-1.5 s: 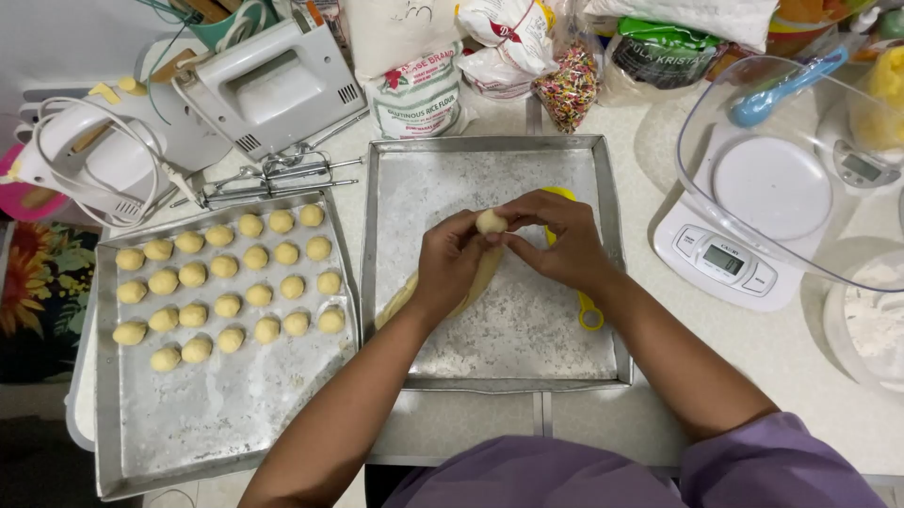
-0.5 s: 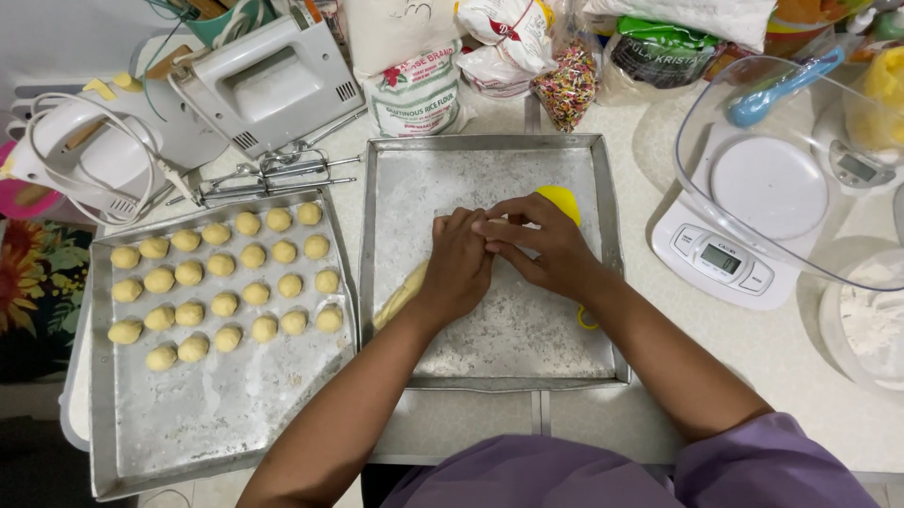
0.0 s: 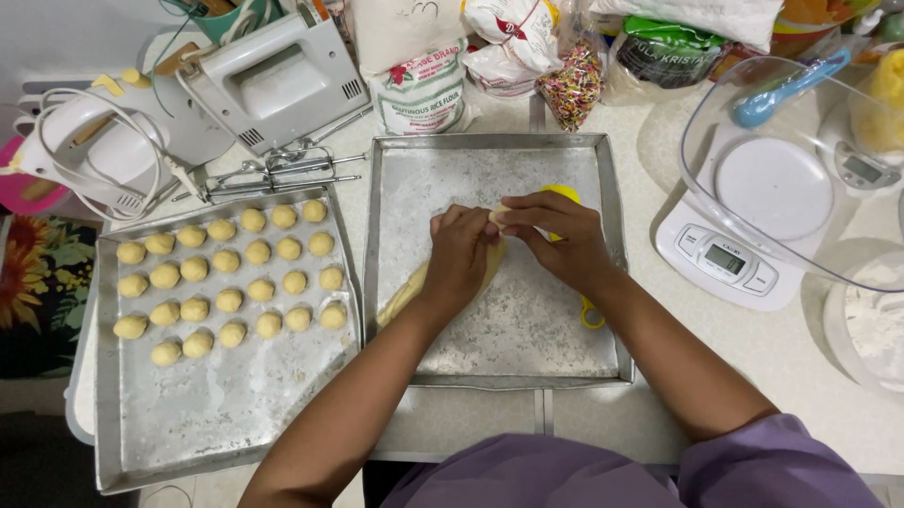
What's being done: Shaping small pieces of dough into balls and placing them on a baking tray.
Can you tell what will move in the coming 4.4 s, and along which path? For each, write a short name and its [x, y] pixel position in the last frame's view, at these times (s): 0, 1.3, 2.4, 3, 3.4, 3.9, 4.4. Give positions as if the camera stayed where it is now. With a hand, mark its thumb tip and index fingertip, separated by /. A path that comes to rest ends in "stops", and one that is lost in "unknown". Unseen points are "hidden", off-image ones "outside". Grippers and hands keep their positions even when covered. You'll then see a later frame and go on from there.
small round dough ball: [500, 216] hidden [781, 176] stops
left hand: [494, 228]/[498, 242] [504, 233]/[508, 230] [495, 243]/[499, 239] [466, 234]/[475, 219] [444, 211]/[467, 204] [470, 210]/[473, 205] [469, 222]/[478, 206]
right hand: [503, 224]/[498, 220] [732, 147]/[751, 121] [533, 228]/[529, 219] [534, 227]/[529, 218] [535, 226]/[529, 217] [535, 227]/[529, 218] [545, 216]/[536, 210]

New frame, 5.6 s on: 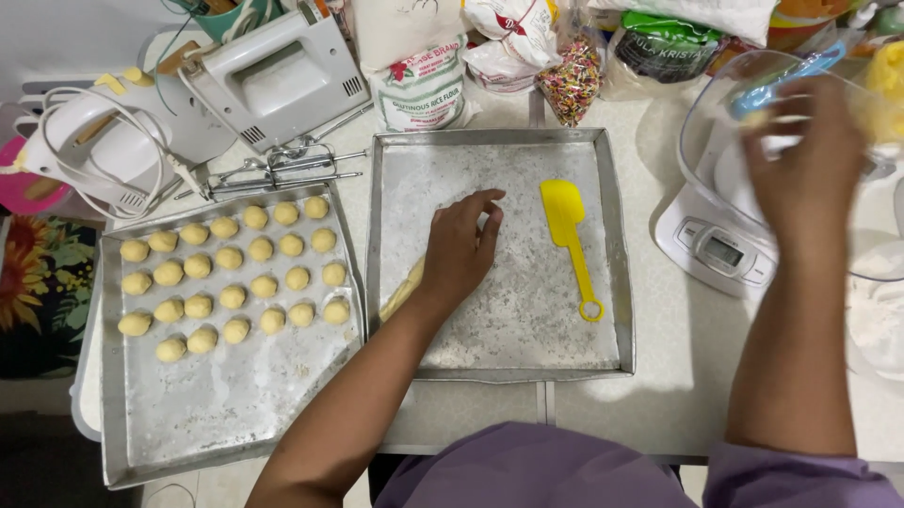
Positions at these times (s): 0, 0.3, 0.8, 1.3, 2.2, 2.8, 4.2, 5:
yellow plastic spatula: [572, 243] [572, 243] [568, 241] [545, 256] [545, 266] [548, 259] stops
small round dough ball: [756, 124] [514, 222] [507, 231] [503, 233] [496, 222] [679, 143] [774, 177] [774, 177]
left hand: [498, 215]/[503, 197] [512, 239]/[513, 216] [510, 240]/[500, 229] [507, 242]/[501, 229] [501, 234]/[494, 216] [503, 229]/[498, 187] [474, 200]/[483, 202] [477, 202]/[485, 207]
right hand: [749, 132]/[776, 98] [521, 244]/[503, 193] [555, 219]/[573, 181] [527, 215]/[528, 205] [525, 234]/[527, 222] [678, 153]/[682, 136] [527, 204]/[523, 202] [527, 204]/[523, 201]

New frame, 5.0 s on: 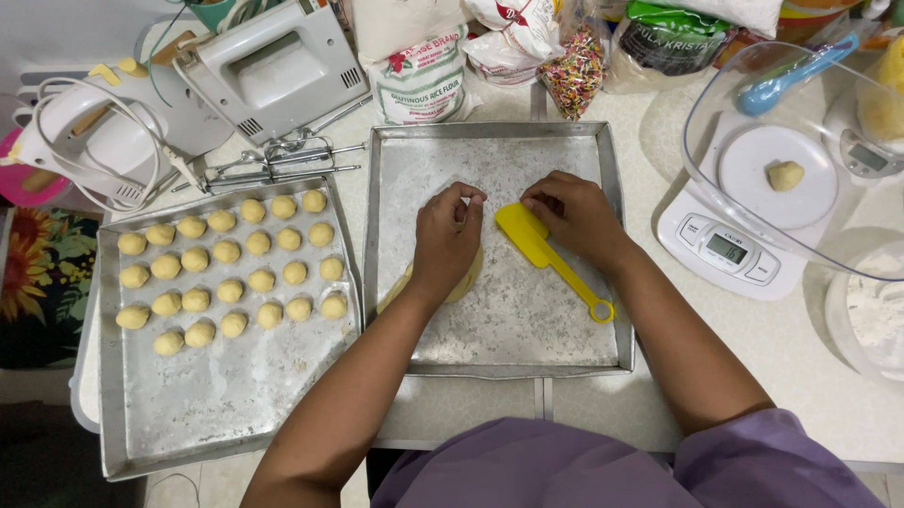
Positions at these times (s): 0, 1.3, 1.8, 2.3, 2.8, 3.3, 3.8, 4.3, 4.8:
small round dough ball: [784, 176] [784, 176] [650, 138] [512, 204] [509, 204] [506, 208] [505, 197] [513, 203] [508, 210]
left hand: [476, 199]/[485, 205] [482, 207]/[485, 201] [493, 208]/[496, 189] [513, 221]/[504, 196] [503, 211]/[499, 189] [499, 211]/[499, 195] [497, 205]/[495, 189] [503, 218]/[500, 214] [502, 217]/[494, 222]
right hand: [528, 201]/[524, 198] [778, 143]/[788, 110] [645, 159]/[645, 121] [503, 204]/[498, 199] [519, 193]/[513, 193] [509, 215]/[501, 194] [507, 218]/[506, 168] [521, 193]/[519, 185] [501, 221]/[496, 197]

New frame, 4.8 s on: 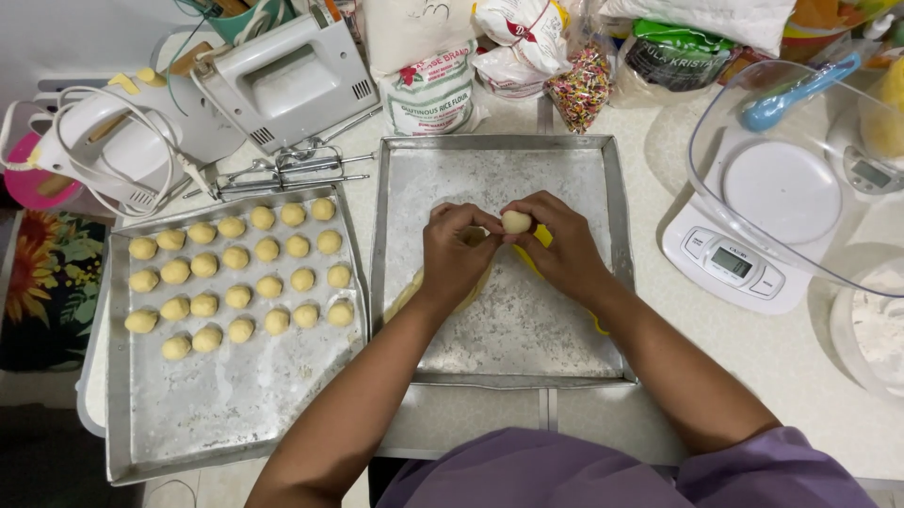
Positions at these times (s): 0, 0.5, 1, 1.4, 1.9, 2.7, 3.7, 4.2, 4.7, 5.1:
small round dough ball: [516, 222] [516, 214] [521, 224] [514, 217] [511, 223] [511, 211] [109, 279] [140, 357] stops
left hand: [508, 228]/[501, 233] [503, 217]/[505, 201] [510, 232]/[509, 224] [503, 223]/[505, 219] [501, 222]/[497, 206] [495, 213]/[505, 194] [132, 272]/[81, 262] [123, 364]/[127, 349] [236, 328]/[202, 296] [508, 264]/[468, 241]
right hand: [508, 231]/[503, 208] [507, 231]/[506, 186] [532, 216]/[522, 215] [526, 207]/[520, 200] [513, 228]/[504, 208] [518, 221]/[514, 201] [540, 220]/[551, 189] [529, 212]/[535, 179] [536, 208]/[529, 190] [511, 249]/[534, 214]

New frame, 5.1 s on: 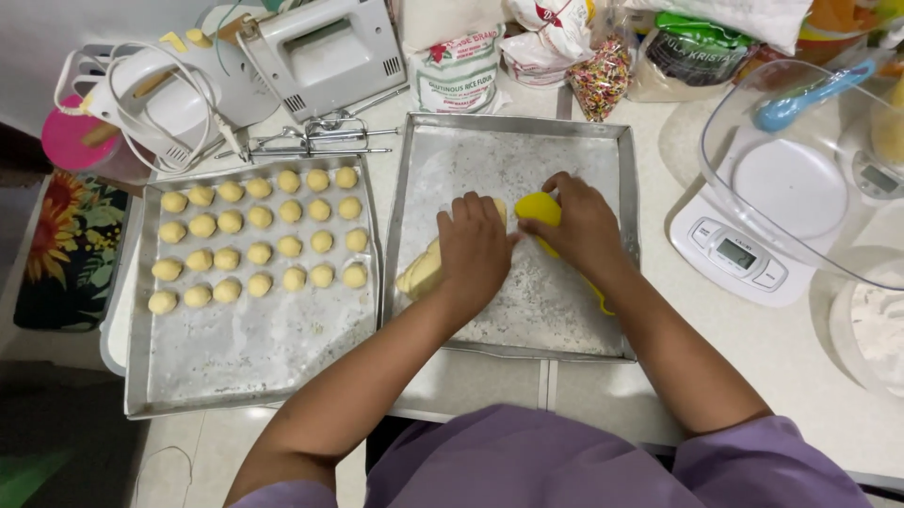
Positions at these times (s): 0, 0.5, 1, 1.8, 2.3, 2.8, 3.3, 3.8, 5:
yellow plastic spatula: [562, 246] [586, 224] [551, 226] [531, 237] [539, 249] [592, 257] stops
small irregular dough piece: hidden hidden hidden hidden hidden [526, 224] [519, 228] [826, 142] [800, 177]
left hand: [518, 239]/[481, 214] [528, 236]/[520, 208] [521, 231]/[519, 220] [511, 234]/[510, 229] [512, 235]/[504, 228] [505, 227]/[511, 218] [497, 221]/[516, 201] [502, 227]/[520, 206] [522, 228]/[528, 215]
right hand: [523, 223]/[547, 192] [572, 189]/[579, 156] [535, 201]/[543, 186] [517, 207]/[511, 205] [520, 216]/[518, 222] [575, 213]/[583, 204] [520, 236]/[514, 222] [838, 147]/[830, 127] [581, 213]/[568, 202]

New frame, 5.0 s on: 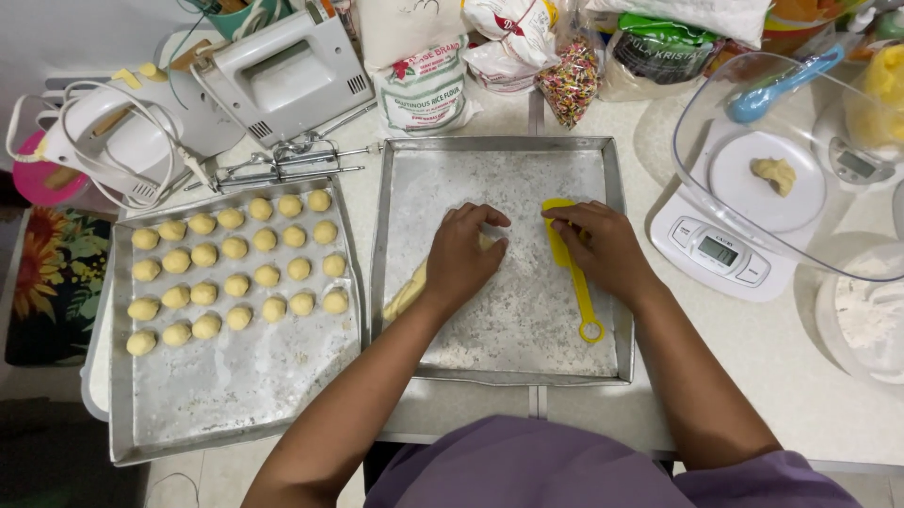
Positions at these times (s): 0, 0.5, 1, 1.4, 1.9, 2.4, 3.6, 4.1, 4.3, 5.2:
yellow plastic spatula: [575, 264] [575, 264] [575, 264] [575, 264] [575, 264] [575, 264] [549, 260] [539, 256] [551, 256] [555, 262]
small irregular dough piece: [773, 175] [773, 175] [773, 175] [772, 169] [772, 164] [504, 249] hidden hidden [515, 224] [776, 180]
left hand: [500, 241]/[504, 227] [487, 241]/[504, 223] [467, 233]/[479, 238] [478, 232]/[481, 230] [494, 222]/[499, 211] [485, 239]/[502, 215] [512, 243]/[507, 237] [511, 240]/[503, 238] [509, 225]/[508, 219] [492, 226]/[502, 200]
right hand: [558, 221]/[543, 211] [559, 221]/[545, 214] [564, 220]/[549, 212] [723, 142]/[719, 124] [768, 164]/[784, 157] [519, 247]/[507, 245] [527, 225]/[528, 215] [517, 223]/[511, 217] [530, 227]/[531, 213] [801, 129]/[819, 109]

